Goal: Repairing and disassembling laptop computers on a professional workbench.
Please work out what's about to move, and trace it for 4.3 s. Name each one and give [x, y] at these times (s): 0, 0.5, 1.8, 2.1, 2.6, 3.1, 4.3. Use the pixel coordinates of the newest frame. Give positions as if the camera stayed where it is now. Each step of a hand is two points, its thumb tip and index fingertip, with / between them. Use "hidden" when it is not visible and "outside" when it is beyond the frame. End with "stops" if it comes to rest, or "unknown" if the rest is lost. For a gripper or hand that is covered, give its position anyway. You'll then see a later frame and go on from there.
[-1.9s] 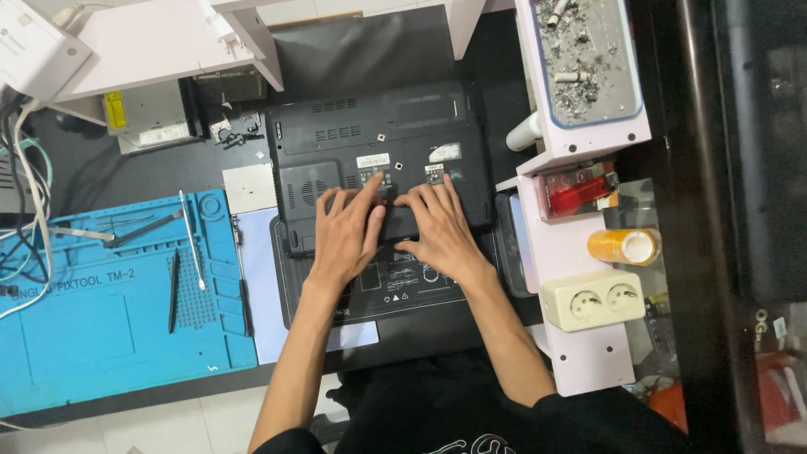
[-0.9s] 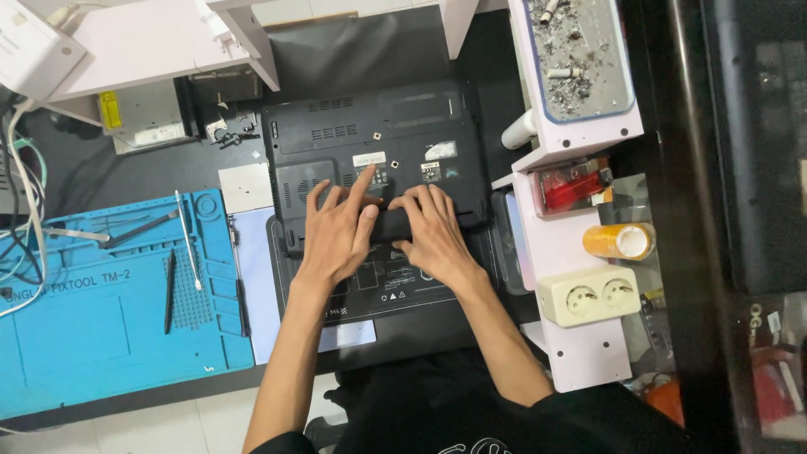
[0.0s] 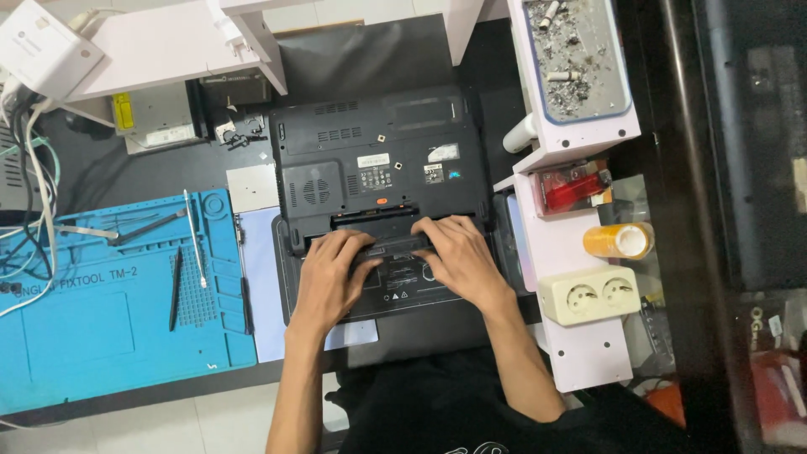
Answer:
black laptop battery with blue label: [391, 240] [391, 207] [354, 42] [354, 41] [333, 36] stops
left hand: [376, 260]/[367, 240] [394, 232]/[377, 183] [362, 75]/[346, 38] [363, 77]/[348, 32] [339, 114]/[337, 78] [300, 212]/[249, 187] [297, 218]/[268, 200]
right hand: [419, 250]/[417, 230] [424, 210]/[413, 188] [411, 220]/[409, 192] [410, 222]/[407, 193] [413, 219]/[412, 190] [429, 210]/[451, 169] [443, 192]/[474, 149]

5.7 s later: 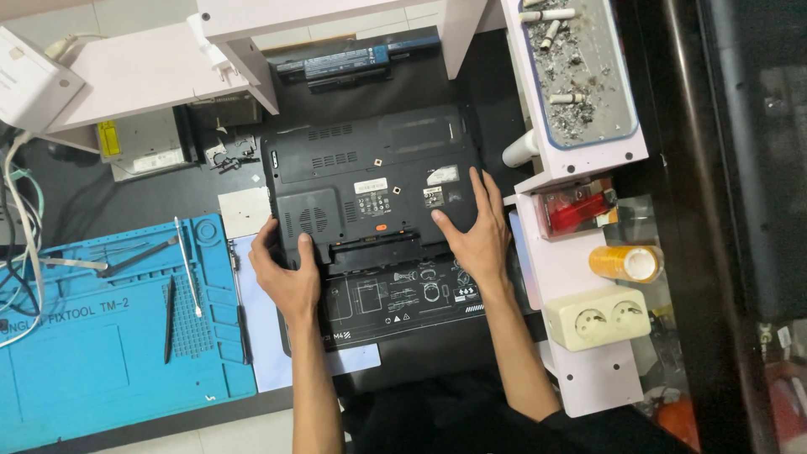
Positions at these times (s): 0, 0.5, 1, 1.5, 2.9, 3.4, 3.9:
thin silver metal pry tool: [188, 266] [188, 266] [188, 266] [194, 218] [284, 193] [307, 170] [350, 203]
left hand: [304, 237]/[275, 222] [303, 235]/[274, 222] [300, 235]/[281, 216] [210, 226]/[195, 210] [295, 180]/[292, 169] [321, 167]/[320, 164] [372, 213]/[368, 203]
right hand: [436, 215]/[475, 168] [431, 208]/[469, 163] [413, 205]/[406, 175] [379, 205]/[390, 162] [385, 187]/[381, 163] [379, 189]/[374, 156] [378, 186]/[373, 153]

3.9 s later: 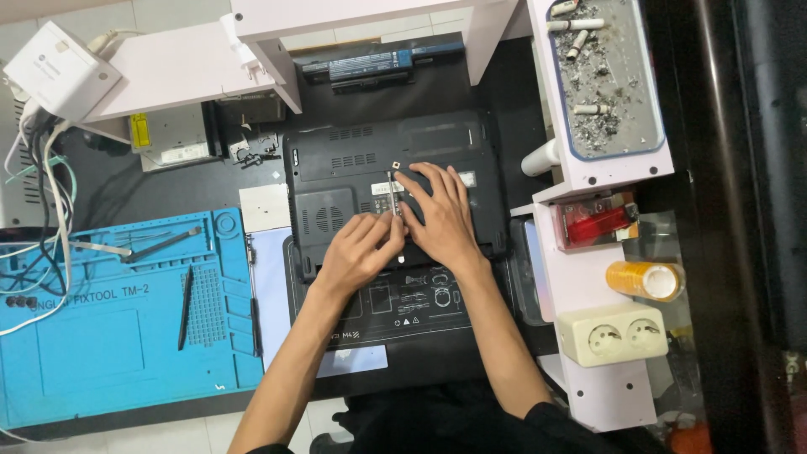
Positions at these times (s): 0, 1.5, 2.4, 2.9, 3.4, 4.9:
thin silver metal pry tool: [395, 214] [378, 204] [357, 210] [253, 172] [237, 174] [242, 186]
left hand: [398, 230]/[396, 220] [380, 221]/[381, 205] [354, 217]/[352, 206] [249, 166]/[250, 175] [223, 169]/[234, 177] [230, 178]/[243, 185]
right hand: [403, 206]/[399, 174] [404, 202]/[403, 172] [403, 201]/[401, 170] [398, 203]/[396, 171] [395, 210]/[392, 178] [319, 205]/[308, 145]

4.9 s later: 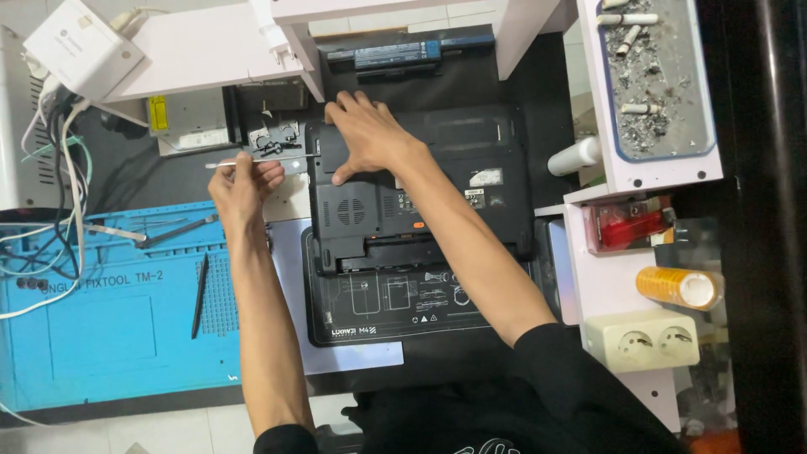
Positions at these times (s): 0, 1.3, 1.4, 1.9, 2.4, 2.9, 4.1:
black laptop access cover with foil lining: [420, 135] [392, 145] [385, 134] [398, 116] [399, 114] [393, 80] [405, 120]
thin silver metal pry tool: [261, 160] [271, 157] [271, 156] [283, 140] [285, 150] [293, 151] [278, 157]
left hand: [247, 151]/[260, 159] [293, 161]/[302, 181] [289, 152]/[299, 171] [302, 129]/[311, 144] [311, 145]/[295, 140] [313, 147]/[300, 141] [275, 161]/[278, 149]
right hand: [339, 186]/[331, 122] [406, 170]/[396, 145] [470, 142]/[489, 110] [485, 109]/[474, 108] [477, 109]/[467, 111] [461, 89]/[453, 89] [489, 85]/[472, 100]

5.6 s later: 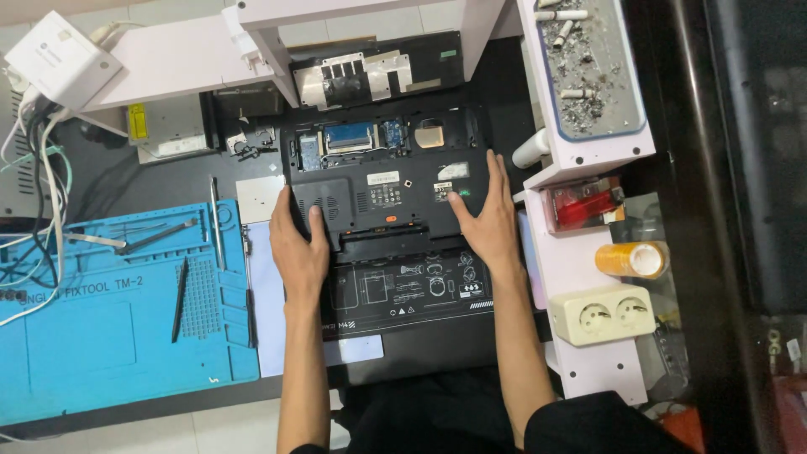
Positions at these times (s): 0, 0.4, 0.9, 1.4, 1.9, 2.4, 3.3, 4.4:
left hand: [313, 209]/[283, 187] [313, 213]/[283, 194] [313, 216]/[284, 195] [311, 220]/[281, 202] [307, 222]/[281, 205] [306, 221]/[279, 204] [315, 195]/[295, 179] [304, 195]/[289, 177]
right hand: [453, 195]/[491, 150] [455, 193]/[502, 151] [456, 201]/[487, 154] [459, 209]/[490, 166] [459, 201]/[488, 160] [459, 198]/[487, 160] [469, 194]/[499, 161] [465, 199]/[497, 162]

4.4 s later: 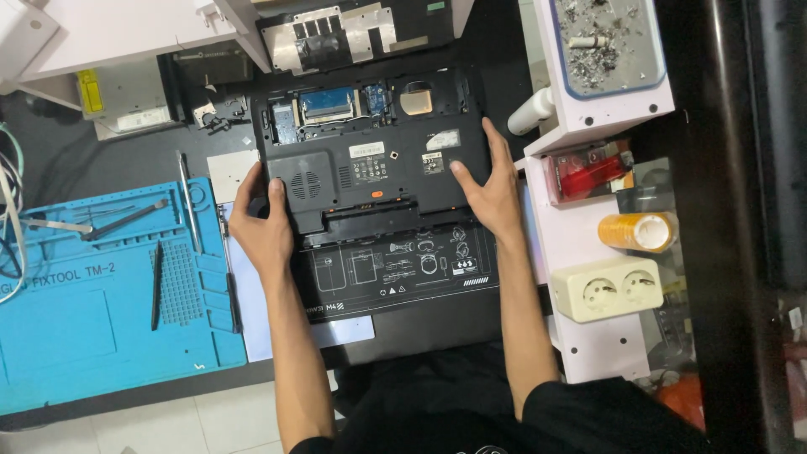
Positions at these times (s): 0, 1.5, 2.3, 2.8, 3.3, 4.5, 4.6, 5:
left hand: [277, 183]/[258, 165] [274, 198]/[253, 183] [272, 209]/[251, 195] stops
right hand: [456, 165]/[486, 119] [450, 165]/[479, 121] [443, 160]/[467, 116] [441, 162]/[465, 118] [442, 159]/[465, 117] [449, 163]/[476, 119] stops

